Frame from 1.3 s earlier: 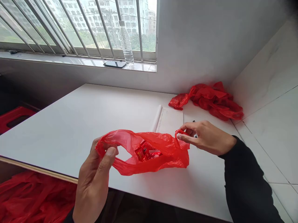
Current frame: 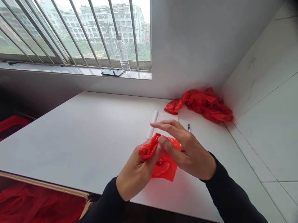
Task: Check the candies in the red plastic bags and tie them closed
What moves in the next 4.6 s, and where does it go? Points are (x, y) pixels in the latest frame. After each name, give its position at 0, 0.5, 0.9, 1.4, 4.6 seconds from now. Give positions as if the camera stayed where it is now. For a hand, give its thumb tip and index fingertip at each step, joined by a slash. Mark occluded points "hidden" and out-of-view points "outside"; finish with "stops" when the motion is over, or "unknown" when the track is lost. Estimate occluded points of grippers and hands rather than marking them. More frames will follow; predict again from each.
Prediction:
red plastic bag of candies: (162, 161) (147, 162) (149, 163) (154, 164) hidden
left hand: (167, 151)/(159, 160) (145, 143)/(150, 141) (150, 154)/(147, 146) (142, 155)/(147, 135) (132, 124)/(133, 120)
right hand: (161, 141)/(150, 130) (157, 156)/(155, 156) (150, 146)/(143, 137) (152, 150)/(153, 153) (176, 99)/(176, 99)

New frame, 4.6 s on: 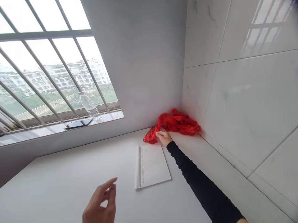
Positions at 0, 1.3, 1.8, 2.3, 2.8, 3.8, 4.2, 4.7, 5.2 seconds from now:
red plastic bag of candies: (151, 135) (131, 206) (136, 204) (132, 204) (134, 211) outside outside outside outside
left hand: (113, 188)/(115, 181) (123, 200)/(127, 192) (112, 212)/(106, 199) (100, 211)/(97, 204) (100, 216)/(99, 210) outside outside outside outside
right hand: (154, 132)/(154, 131) (139, 193)/(139, 184) (151, 171)/(148, 171) (154, 167)/(152, 167) (147, 173)/(140, 163) (146, 202)/(148, 203) outside (148, 200)/(143, 186) (148, 214)/outside

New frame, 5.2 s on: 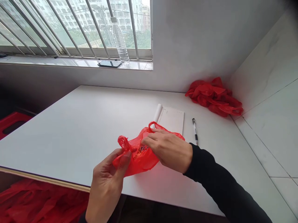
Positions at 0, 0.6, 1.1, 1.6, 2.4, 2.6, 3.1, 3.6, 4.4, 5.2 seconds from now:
red plastic bag of candies: (141, 153) (148, 158) (145, 155) (146, 154) (157, 156) (159, 155) (158, 158) (164, 161) (168, 161) (148, 162)
left hand: (133, 156)/(133, 150) (127, 157)/(132, 154) (128, 155)/(127, 140) (125, 161)/(126, 149) (134, 147)/(135, 143) (135, 160)/(138, 161) (114, 160)/(111, 161) (100, 164)/(111, 165) (164, 136)/(162, 149) (145, 146)/(144, 143)
right hand: (159, 148)/(150, 151) (164, 154)/(163, 151) (161, 154)/(158, 155) (169, 141)/(162, 126) (192, 135)/(185, 123) (179, 133)/(176, 121) (225, 155)/(216, 153) (236, 171)/(230, 170) (166, 139)/(153, 124) (147, 159)/(143, 150)

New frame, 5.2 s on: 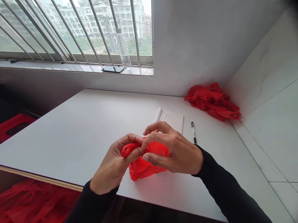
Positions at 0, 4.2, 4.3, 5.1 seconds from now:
red plastic bag of candies: hidden (180, 122) (163, 130) (139, 149)
left hand: (145, 146)/(144, 144) (141, 152)/(139, 139) (146, 148)/(142, 135) (127, 148)/(128, 143)
right hand: (146, 158)/(143, 150) (201, 99)/(196, 98) (180, 112)/(174, 112) (165, 138)/(160, 139)

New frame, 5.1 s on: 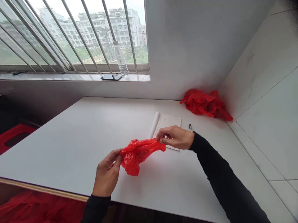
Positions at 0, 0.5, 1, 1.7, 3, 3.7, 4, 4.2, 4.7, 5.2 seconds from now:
red plastic bag of candies: (138, 154) (144, 158) (144, 159) (147, 149) (140, 164) (136, 169) (133, 170) (132, 177) (134, 187) (136, 180)
left hand: (126, 154)/(127, 149) (130, 155)/(130, 153) (130, 153)/(131, 151) (123, 147)/(122, 149) (122, 167)/(119, 159) unknown
right hand: (163, 142)/(158, 143) (159, 141)/(159, 143) (155, 142)/(154, 142) (166, 124)/(164, 125) (153, 164)/(153, 153) (144, 162)/(146, 163) (144, 153)/(146, 160) (142, 158)/(144, 164) (156, 181)/(151, 178) (160, 165)/(161, 168)

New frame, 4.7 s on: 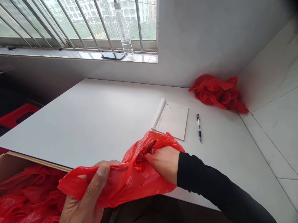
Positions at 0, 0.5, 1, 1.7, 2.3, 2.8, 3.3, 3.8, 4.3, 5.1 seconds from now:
red plastic bag of candies: (135, 173) (137, 167) (141, 161) (156, 154) (179, 181) (166, 173) (159, 171) (153, 170) (154, 164) (154, 164)
left hand: (108, 167)/(109, 166) (107, 167)/(95, 165) (114, 170)/(109, 167) (119, 138)/(126, 132) unknown
right hand: (157, 168)/(152, 164) (162, 153)/(163, 156) (166, 138)/(163, 138) (182, 138)/(169, 130) (168, 152)/(159, 145) (161, 150)/(148, 149) (156, 134)/(151, 129) (152, 145)/(143, 124) (149, 142)/(145, 142) (169, 135)/(162, 127)

